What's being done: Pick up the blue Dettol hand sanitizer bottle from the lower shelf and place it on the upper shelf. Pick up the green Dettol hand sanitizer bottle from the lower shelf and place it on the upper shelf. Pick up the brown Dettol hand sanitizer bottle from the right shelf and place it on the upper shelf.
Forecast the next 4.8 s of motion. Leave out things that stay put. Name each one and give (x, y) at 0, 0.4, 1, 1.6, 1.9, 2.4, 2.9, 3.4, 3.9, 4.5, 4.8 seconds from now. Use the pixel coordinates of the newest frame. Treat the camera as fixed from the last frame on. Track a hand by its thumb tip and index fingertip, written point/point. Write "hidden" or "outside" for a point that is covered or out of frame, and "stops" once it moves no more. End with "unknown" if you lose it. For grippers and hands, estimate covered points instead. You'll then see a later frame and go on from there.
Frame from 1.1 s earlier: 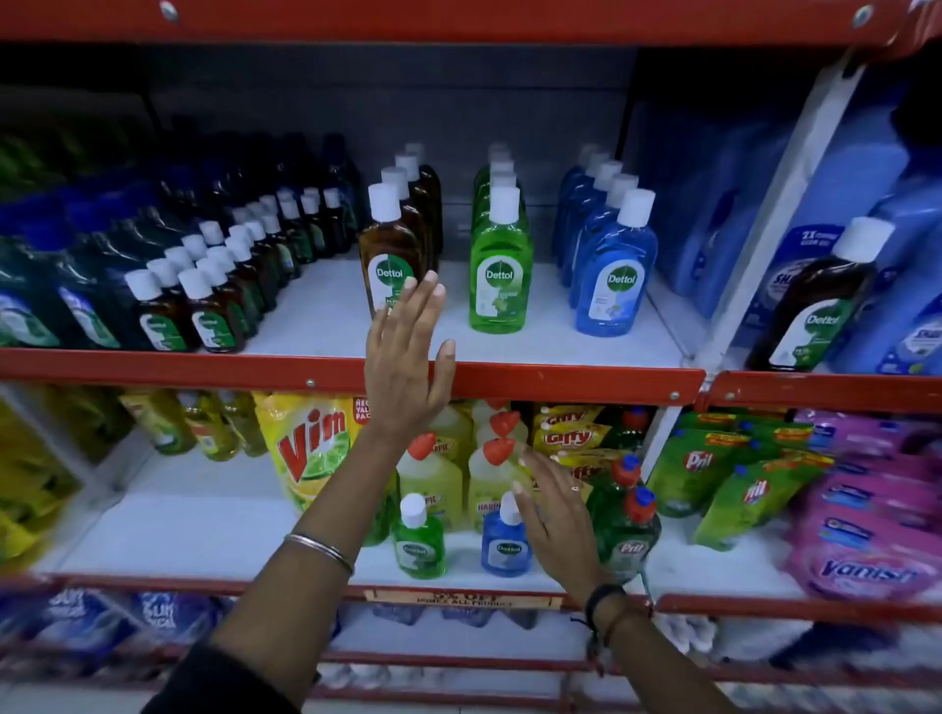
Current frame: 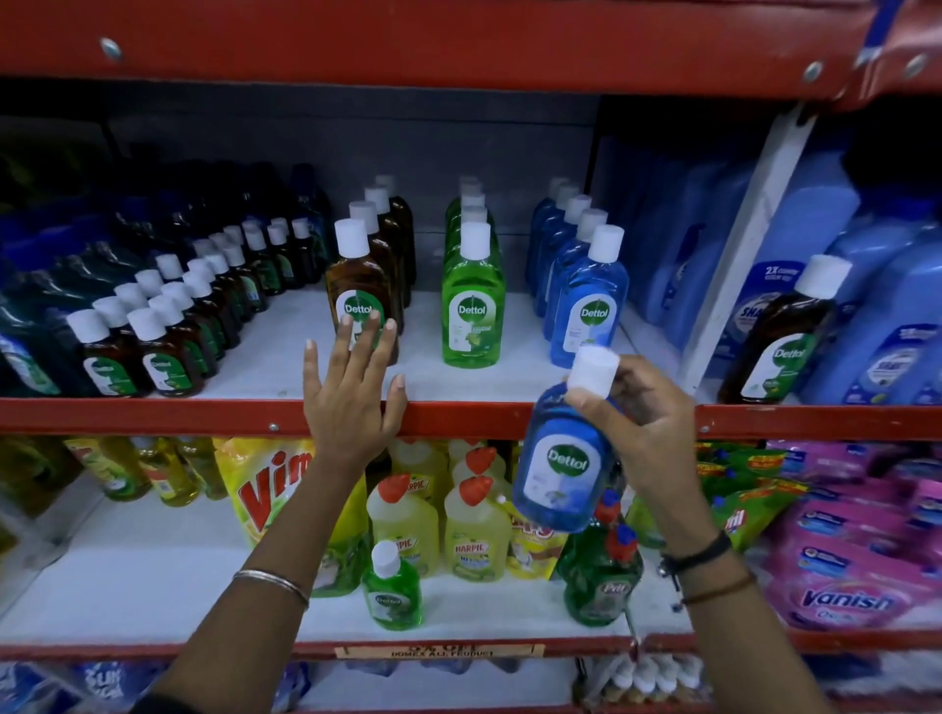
blue Dettol bottle with white cap: (565, 449) (618, 316) (597, 334) stops
green Dettol bottle with white cap: (391, 592) (391, 592) (391, 592) (391, 592) (387, 590) (436, 521) (487, 318) (470, 333) stops
left hand: (397, 365)/(383, 316) (392, 366)/(380, 318) (391, 367)/(379, 319) (382, 375)/(372, 328) (385, 375)/(374, 329) (384, 374)/(376, 330) (382, 374)/(376, 332) (380, 380)/(377, 331) (382, 378)/(378, 334) (381, 381)/(375, 340) (381, 382)/(375, 342)
right hand: (580, 387)/(587, 359) (638, 246)/(651, 230) (603, 284)/(621, 265) (406, 534)/(410, 508) (368, 578)/(381, 546) (426, 490)/(437, 450) (502, 243)/(509, 218) (466, 270)/(478, 245) (635, 286)/(644, 260) (813, 279)/(832, 262) (797, 275)/(839, 266)

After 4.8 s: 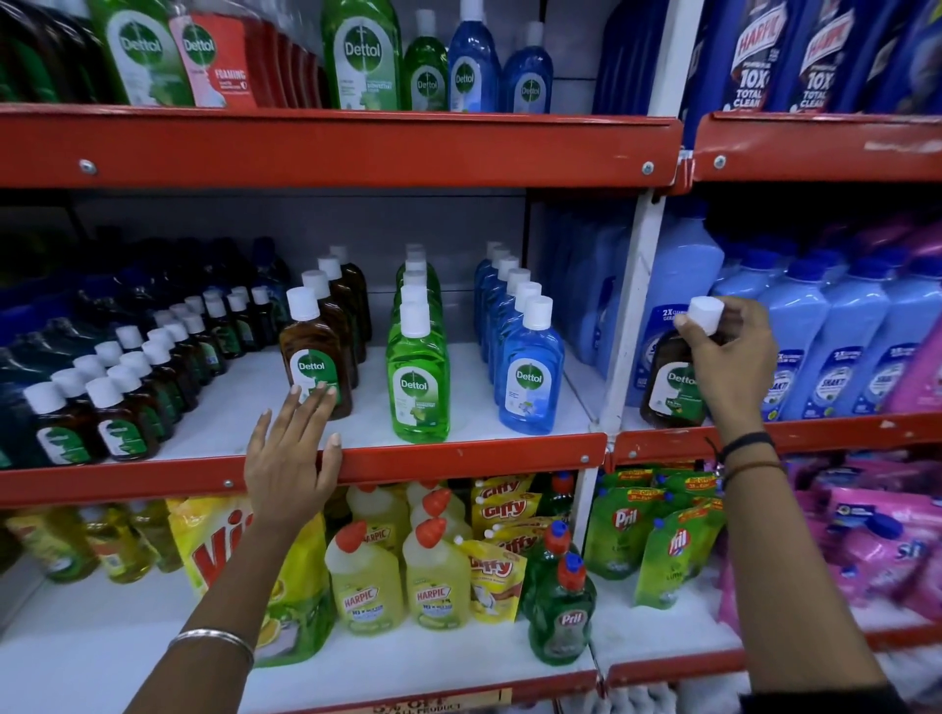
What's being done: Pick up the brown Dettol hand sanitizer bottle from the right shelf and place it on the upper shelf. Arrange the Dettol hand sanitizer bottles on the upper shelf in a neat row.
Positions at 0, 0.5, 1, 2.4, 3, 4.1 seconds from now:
brown Dettol bottle with white cap: (680, 371) (578, 383) (308, 378) stops
left hand: (333, 432)/(328, 395) (290, 428)/(284, 389) (250, 427)/(244, 383) (228, 392)/(254, 360) (356, 371)/(383, 343) (497, 352)/(507, 332)
right hand: (678, 316)/(710, 307) (554, 293)/(610, 287) (262, 307)/(312, 298) (344, 382)/(355, 358) (453, 369)/(442, 351) (586, 370)/(566, 350)

